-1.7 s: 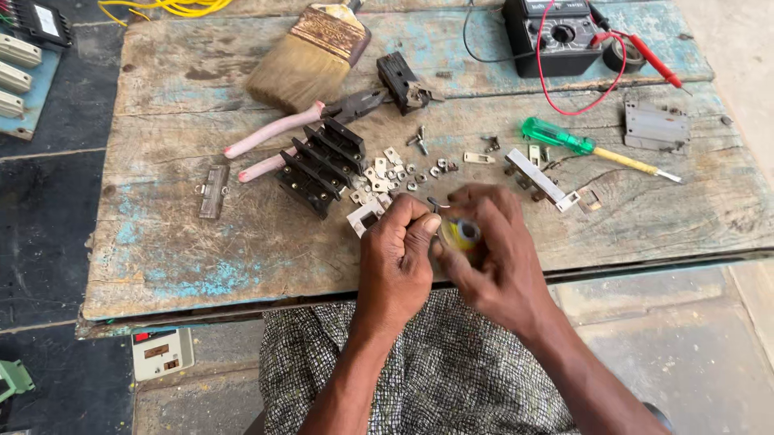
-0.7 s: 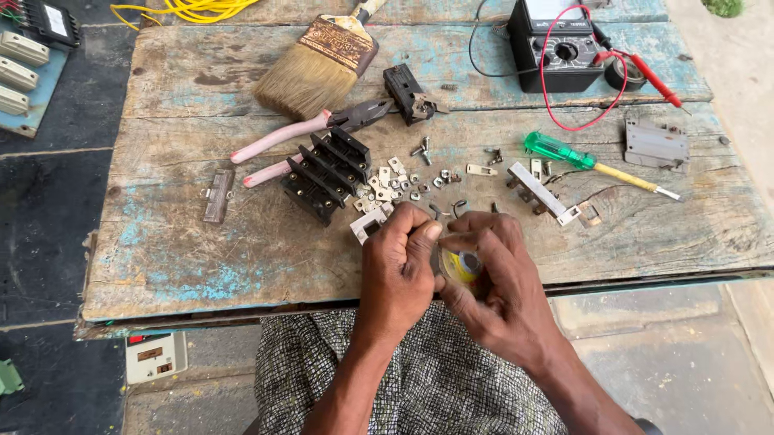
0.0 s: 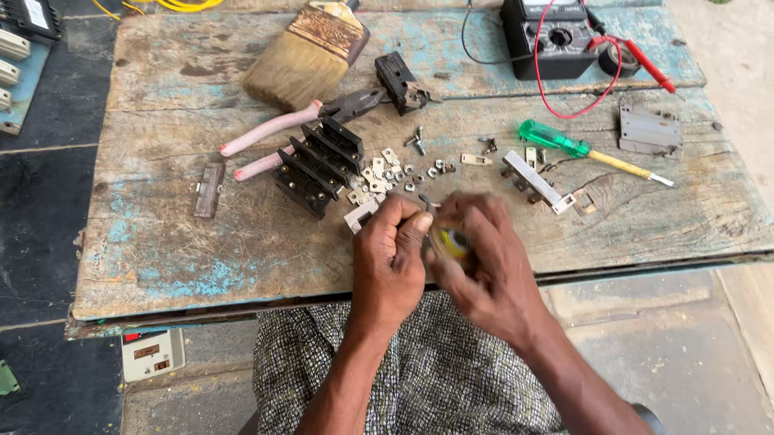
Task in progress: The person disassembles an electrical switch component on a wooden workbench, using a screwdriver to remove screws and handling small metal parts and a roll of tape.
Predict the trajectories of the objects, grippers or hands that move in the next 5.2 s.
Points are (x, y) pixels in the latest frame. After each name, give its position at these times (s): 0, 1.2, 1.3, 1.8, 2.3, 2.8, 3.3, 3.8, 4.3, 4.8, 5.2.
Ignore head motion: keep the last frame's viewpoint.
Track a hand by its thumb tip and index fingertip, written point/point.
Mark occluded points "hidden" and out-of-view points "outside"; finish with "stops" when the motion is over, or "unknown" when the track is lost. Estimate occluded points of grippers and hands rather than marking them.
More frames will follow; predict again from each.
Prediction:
small abrasive disc with yellow label: (451, 243) (534, 220) (533, 219) (532, 221) (514, 234) (493, 242) (487, 247) (484, 250) (487, 240) (481, 255) (475, 257)
curved metal contact strip: (426, 203) hidden hidden (443, 142) stops
curved metal contact strip: (453, 199) (453, 199) (454, 203) (457, 221) (461, 240) (462, 233) (456, 242) stops
left hand: (425, 211)/(424, 230) (432, 144)/(441, 119) (444, 172)/(447, 163) (456, 209)/(459, 166) (463, 218)/(471, 212) (460, 224)/(468, 213) (452, 216)/(456, 224) (452, 218)/(456, 234) (451, 224)/(451, 239) (450, 217)/(451, 233) (448, 216)/(448, 233)
right hand: (429, 254)/(446, 222) (502, 227)/(525, 198) (503, 227)/(526, 198) (501, 229)/(524, 199) (488, 241)/(505, 206) (466, 255)/(478, 215) (446, 275)/(471, 221) (446, 270)/(467, 227) (453, 258)/(477, 216) (448, 278)/(466, 238) (444, 277)/(460, 243)

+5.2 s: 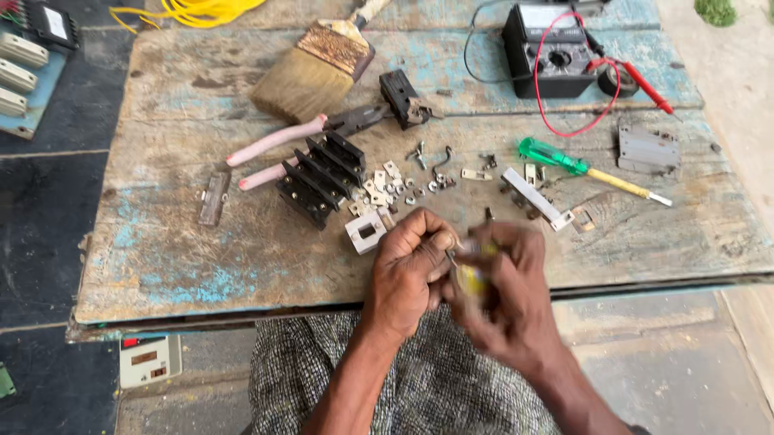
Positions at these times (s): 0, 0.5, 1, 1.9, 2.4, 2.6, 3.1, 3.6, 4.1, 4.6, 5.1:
small abrasive disc with yellow label: (475, 272) (482, 261) (480, 264) (499, 257) (497, 260) (513, 248) (490, 264) (494, 267) (492, 276) (490, 282) (494, 270)
curved metal contact strip: (452, 259) (457, 261) (457, 261) (471, 233) (463, 226) (461, 222) (467, 227) (472, 234) (471, 239) (471, 238) (465, 237)
left hand: (449, 231)/(449, 247) (453, 236)/(454, 249) (448, 234)/(451, 251) (460, 239)/(459, 254) (449, 245)/(456, 235) (443, 242)/(454, 233) (440, 245)/(452, 236) (445, 246)/(449, 251) (447, 247)/(454, 256) (448, 249)/(456, 250) (462, 244)/(457, 250)
right hand: (445, 291)/(461, 258) (452, 277)/(472, 242) (455, 279)/(474, 243) (474, 253)/(478, 236) (467, 254)/(471, 237) (515, 258)/(513, 232) (457, 279)/(478, 238) (470, 281)/(485, 255) (469, 296)/(480, 267) (465, 291)/(474, 265) (466, 287)/(483, 257)

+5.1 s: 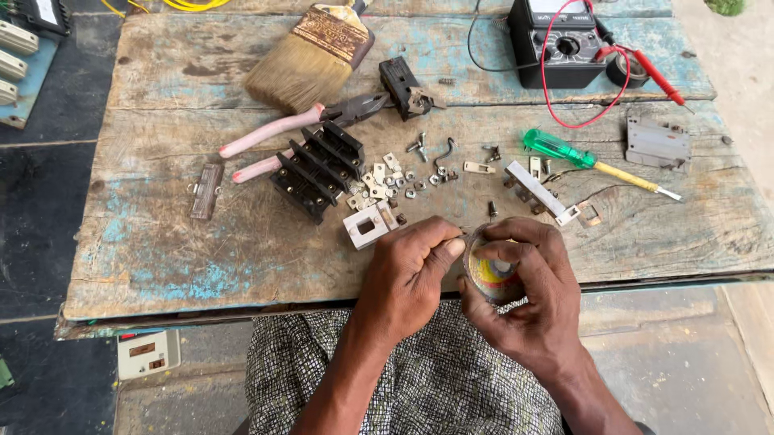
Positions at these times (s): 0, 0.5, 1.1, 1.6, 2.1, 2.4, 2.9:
small abrasive disc with yellow label: (496, 266) (484, 278) (480, 279) (465, 286) (484, 272) (501, 278) (486, 268)
right hand: (467, 283)/(484, 253) (460, 287)/(474, 260) (457, 284)/(468, 257) (450, 297)/(456, 272) (461, 275)/(476, 251) (477, 278)/(499, 258) (466, 271)/(477, 245)

